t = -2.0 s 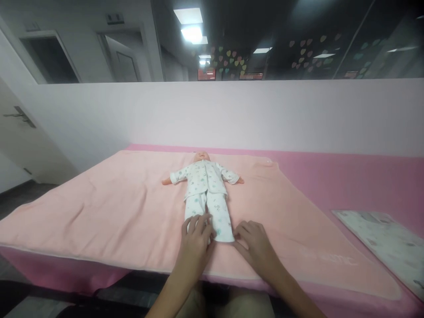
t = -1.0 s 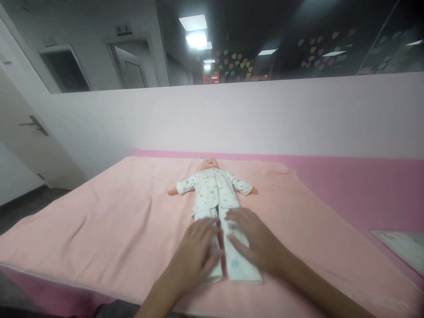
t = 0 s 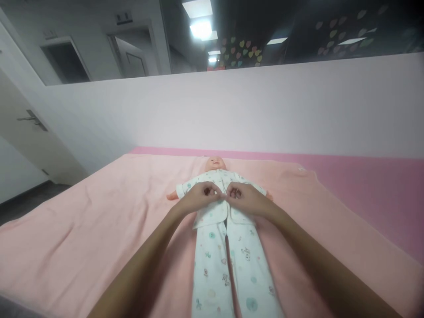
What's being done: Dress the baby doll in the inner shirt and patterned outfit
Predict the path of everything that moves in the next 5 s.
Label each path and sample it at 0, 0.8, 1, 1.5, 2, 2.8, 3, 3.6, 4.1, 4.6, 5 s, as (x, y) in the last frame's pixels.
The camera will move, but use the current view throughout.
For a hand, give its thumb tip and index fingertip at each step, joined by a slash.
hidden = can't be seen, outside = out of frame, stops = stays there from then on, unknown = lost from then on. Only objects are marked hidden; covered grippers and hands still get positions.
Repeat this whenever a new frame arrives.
left hand: (225, 197)/(221, 197) (225, 197)/(222, 197) (225, 196)/(222, 197) (225, 196)/(223, 198) (223, 195)/(221, 199) (225, 194)/(222, 197) (225, 194)/(220, 199) (219, 186)/(217, 185) (219, 183)/(218, 184) (222, 181)/(218, 185) (222, 181)/(219, 185)
right hand: (226, 198)/(231, 200) (231, 198)/(233, 199) (231, 199)/(233, 199) (228, 200)/(228, 201) (225, 199)/(227, 194) (226, 199)/(223, 189) (226, 198)/(225, 191) (229, 184)/(227, 182) (226, 182)/(224, 181) stops

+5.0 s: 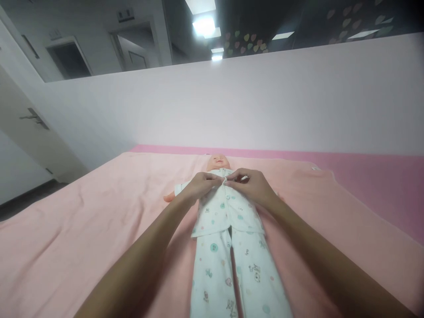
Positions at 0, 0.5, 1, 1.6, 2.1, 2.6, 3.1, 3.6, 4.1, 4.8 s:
left hand: (226, 182)/(222, 187) (228, 180)/(224, 187) (226, 178)/(222, 187) (226, 178)/(223, 183) (223, 177)/(222, 182) (224, 178)/(220, 182) (218, 171)/(219, 170) (219, 170)/(220, 171) (219, 168)/(221, 168) (224, 167)/(221, 170)
right hand: (227, 184)/(228, 181) (227, 183)/(228, 184) (228, 184)/(229, 183) (227, 182)/(229, 182) (226, 180)/(227, 180) (227, 180)/(225, 177) (225, 171)/(222, 168) (225, 170)/(227, 169) (223, 170)/(222, 171) (222, 171)/(223, 172)

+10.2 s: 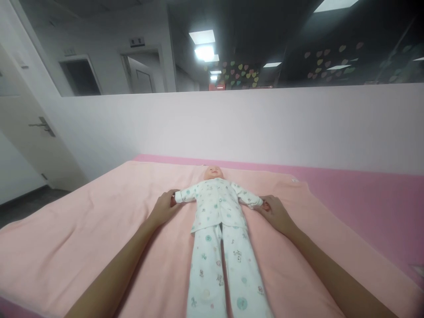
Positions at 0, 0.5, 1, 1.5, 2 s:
left hand: (185, 201)/(182, 193) (184, 202)/(179, 191) (184, 202)/(175, 206) (184, 199)/(181, 200) (176, 195)/(176, 198)
right hand: (256, 205)/(258, 204) (257, 205)/(261, 199) (254, 209)/(259, 214) (254, 205)/(256, 204) (263, 201)/(260, 205)

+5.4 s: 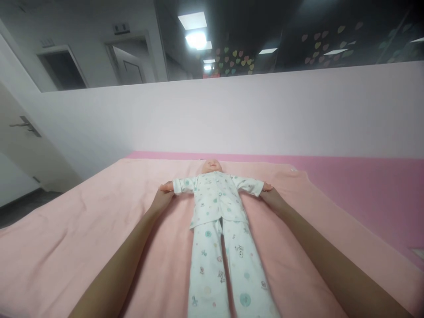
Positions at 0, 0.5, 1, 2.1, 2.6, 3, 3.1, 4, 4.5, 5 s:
left hand: (178, 192)/(180, 188) (170, 193)/(175, 188) (166, 191)/(171, 186) (165, 184)/(168, 187) (175, 186)/(172, 194) (176, 189)/(172, 195) (176, 189)/(172, 194) (188, 197)/(186, 188) (184, 197)/(181, 189) (189, 193)/(184, 189)
right hand: (253, 188)/(252, 187) (265, 194)/(260, 187) (270, 193)/(264, 188) (269, 189)/(264, 185) (266, 185)/(266, 193) (263, 187)/(262, 189) (263, 187)/(262, 189) unknown

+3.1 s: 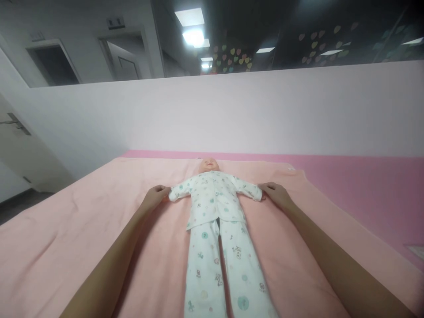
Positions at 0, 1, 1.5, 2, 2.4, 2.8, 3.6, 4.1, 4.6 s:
left hand: (172, 189)/(168, 194) (185, 197)/(182, 188) (181, 197)/(178, 189) (185, 193)/(180, 189) (185, 204)/(186, 194) (193, 235)/(187, 238) (188, 238)/(179, 253) (177, 203)/(171, 188) unknown

